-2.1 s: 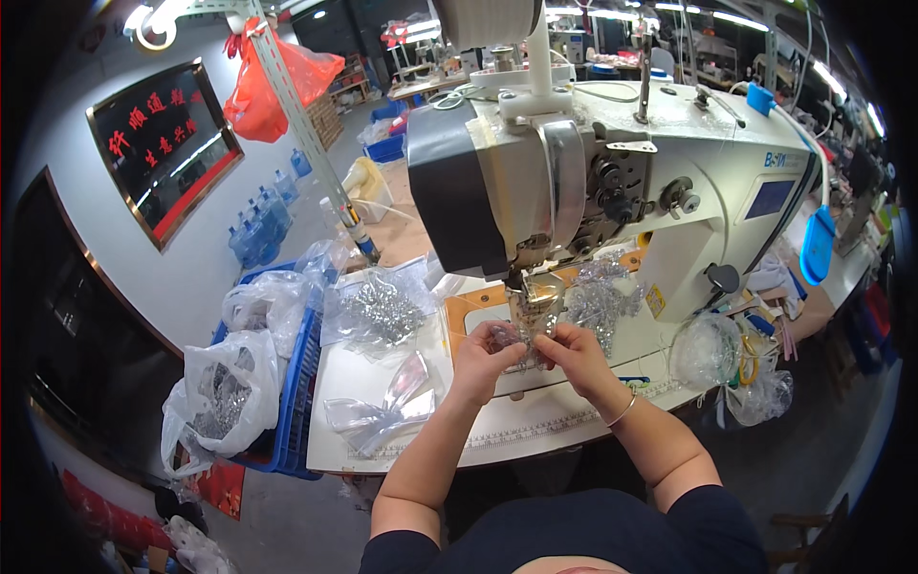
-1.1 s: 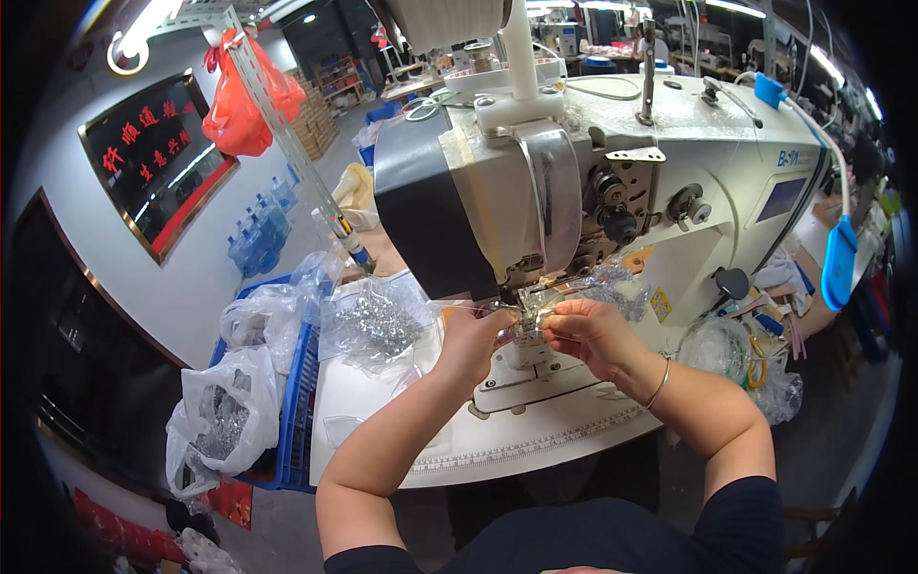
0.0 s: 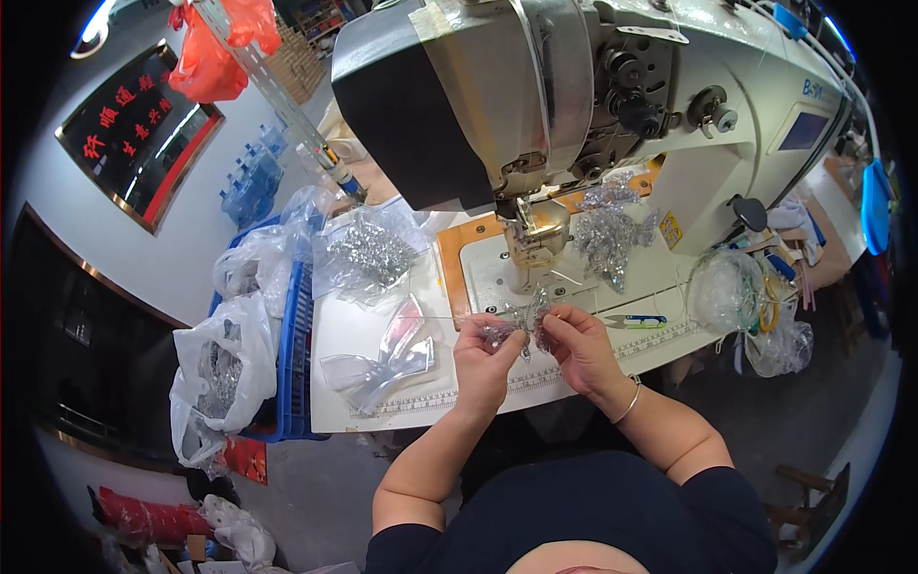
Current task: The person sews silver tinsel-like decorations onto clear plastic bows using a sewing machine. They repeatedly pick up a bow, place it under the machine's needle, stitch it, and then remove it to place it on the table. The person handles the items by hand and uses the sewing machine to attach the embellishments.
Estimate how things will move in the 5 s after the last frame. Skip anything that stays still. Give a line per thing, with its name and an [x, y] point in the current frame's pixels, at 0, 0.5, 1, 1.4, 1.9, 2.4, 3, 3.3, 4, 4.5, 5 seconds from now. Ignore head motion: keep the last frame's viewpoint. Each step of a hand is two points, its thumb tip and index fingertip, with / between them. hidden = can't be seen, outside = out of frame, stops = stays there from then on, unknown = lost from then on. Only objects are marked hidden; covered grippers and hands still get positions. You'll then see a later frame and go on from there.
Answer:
clear bow with silver decoration: [526, 324] [532, 279] [524, 289] [518, 306] [522, 310] [522, 353] [539, 382] [559, 406] [561, 385] [562, 382] [567, 375]
left hand: [521, 331]/[502, 321] [526, 282]/[508, 271] [516, 292]/[499, 279] [515, 314]/[493, 296] [513, 322]/[498, 299] [520, 349]/[518, 327] [498, 384]/[530, 357] [505, 383]/[549, 374] [537, 392]/[539, 375] [536, 394]/[533, 372] [519, 389]/[499, 371]
right hand: [551, 321]/[547, 314] [553, 266]/[554, 260] [546, 275]/[546, 270] [539, 295]/[540, 288] [544, 312]/[545, 301] [538, 386]/[519, 374] [576, 394]/[573, 370] [575, 398]/[559, 372] [576, 392]/[576, 376] [577, 377]/[578, 366] [580, 370]/[581, 360]

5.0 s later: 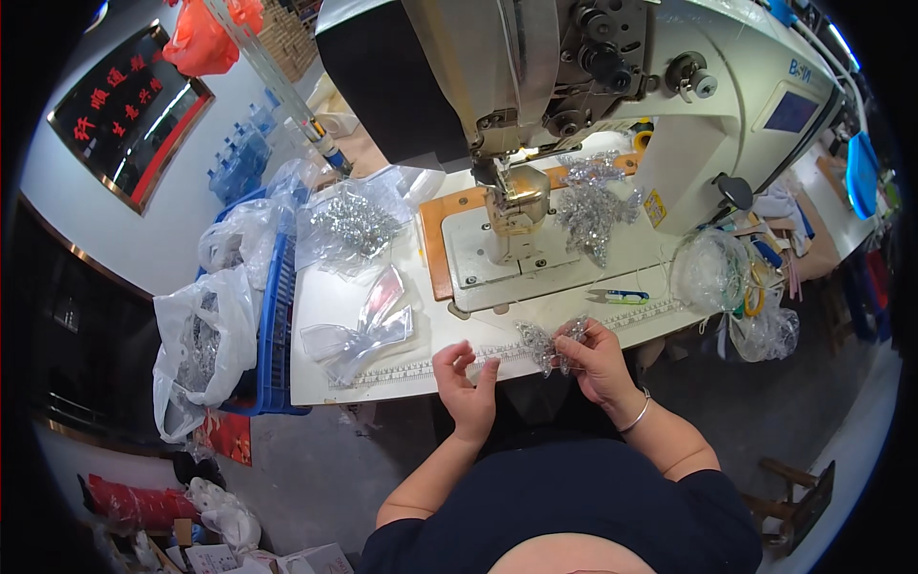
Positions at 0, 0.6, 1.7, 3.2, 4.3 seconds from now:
clear bow with silver decoration: [548, 347] [544, 345] [536, 348] [530, 353] [523, 351]
left hand: [498, 361]/[479, 342] [522, 349]/[517, 346] [511, 349]/[510, 343] [503, 356]/[502, 349] [504, 355]/[500, 352]
right hand: [561, 343]/[562, 332] [558, 340]/[556, 331] [547, 345]/[549, 335] [538, 352]/[545, 340] [537, 349]/[538, 337]

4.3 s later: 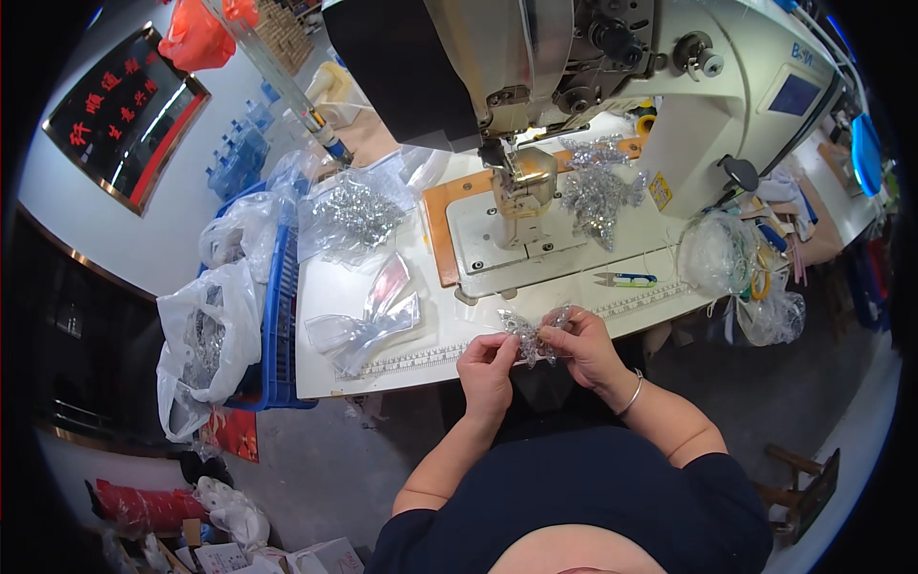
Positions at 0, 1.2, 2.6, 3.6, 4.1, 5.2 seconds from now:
clear bow with silver decoration: [532, 336] [524, 329] [532, 303] [514, 250] [515, 205] [517, 182]
left hand: [513, 341]/[509, 338] [505, 337]/[500, 329] [526, 347]/[491, 314] [517, 255]/[510, 238] [511, 194]/[507, 187] [492, 179]/[492, 161]
right hand: [546, 333]/[547, 321] [547, 324]/[561, 295] [534, 286]/[527, 284] [529, 239]/[526, 243] [533, 188]/[545, 189] [539, 149]/[524, 135]

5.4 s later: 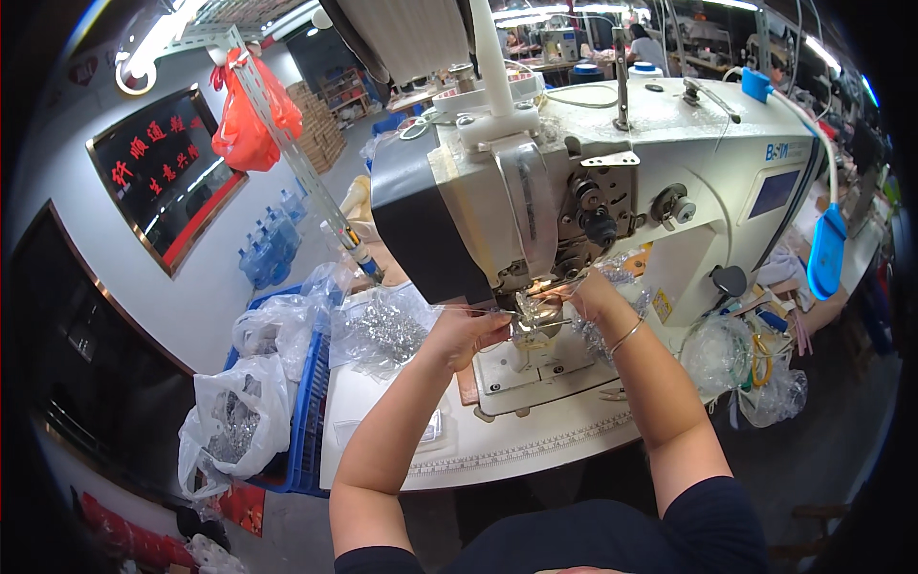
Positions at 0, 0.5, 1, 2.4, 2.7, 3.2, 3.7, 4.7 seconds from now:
clear bow with silver decoration: [528, 317] [528, 313] [525, 313] [502, 431] [509, 446] stops
green and blue thread snips: [614, 395] [614, 395] [614, 395] [622, 387] [621, 420] [551, 475] [549, 455] [538, 452]
left hand: [507, 314]/[508, 297] [506, 314]/[506, 299] [504, 316]/[505, 301] [489, 454]/[486, 457] [501, 466]/[504, 472] [509, 469]/[512, 465] stops
right hand: [547, 285]/[534, 269] [540, 280]/[533, 274] [534, 297]/[533, 286] [635, 386]/[633, 373] [617, 399]/[611, 394] [550, 462]/[542, 444] [553, 455]/[552, 438] [542, 453]/[542, 438]

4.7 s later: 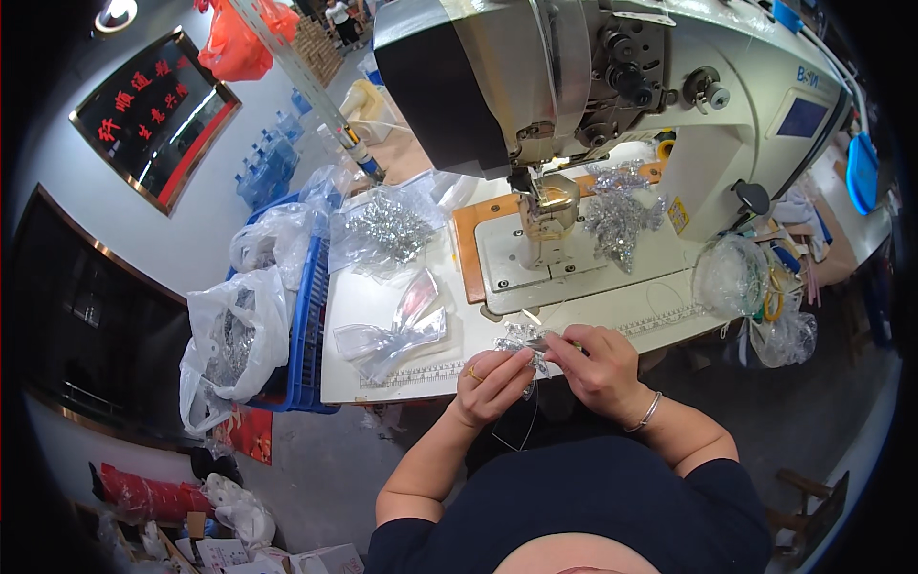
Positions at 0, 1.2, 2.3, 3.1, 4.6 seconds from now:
clear bow with silver decoration: [522, 346] [522, 349] [539, 383] [539, 388] [514, 344]
green and blue thread snips: [559, 346] [560, 344] [554, 363] [554, 368] [635, 298]
left hand: [523, 370]/[528, 368] [521, 372]/[526, 374] [521, 398]/[520, 398] [522, 395]/[516, 397] [492, 358]/[477, 328]
right hand: [555, 356]/[556, 339] [567, 347]/[567, 335] [566, 367]/[565, 357] [560, 363]/[551, 360] [550, 333]/[534, 321]

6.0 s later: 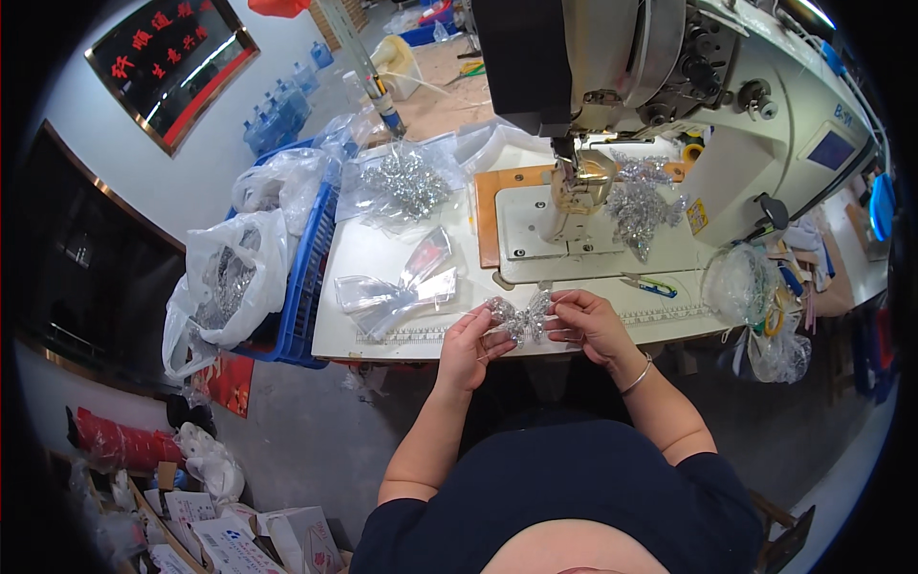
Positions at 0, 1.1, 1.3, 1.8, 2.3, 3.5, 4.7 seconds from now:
clear bow with silver decoration: [522, 319] [440, 199] [412, 192] [412, 184] hidden hidden hidden
clear plastic bow: hidden hidden hidden hidden [404, 278] [396, 294] [528, 325]
left hand: [483, 312]/[496, 302] [422, 194]/[430, 184] [399, 190]/[398, 188] [444, 209]/[428, 185] [424, 278]/[405, 262] [339, 279]/[349, 274] [554, 338]/[547, 304]
right hand: [561, 306]/[552, 299] [576, 313]/[573, 300] [574, 317]/[572, 306] [567, 323]/[568, 313] [558, 334]/[557, 327] [429, 333]/[408, 284] [601, 247]/[591, 249]

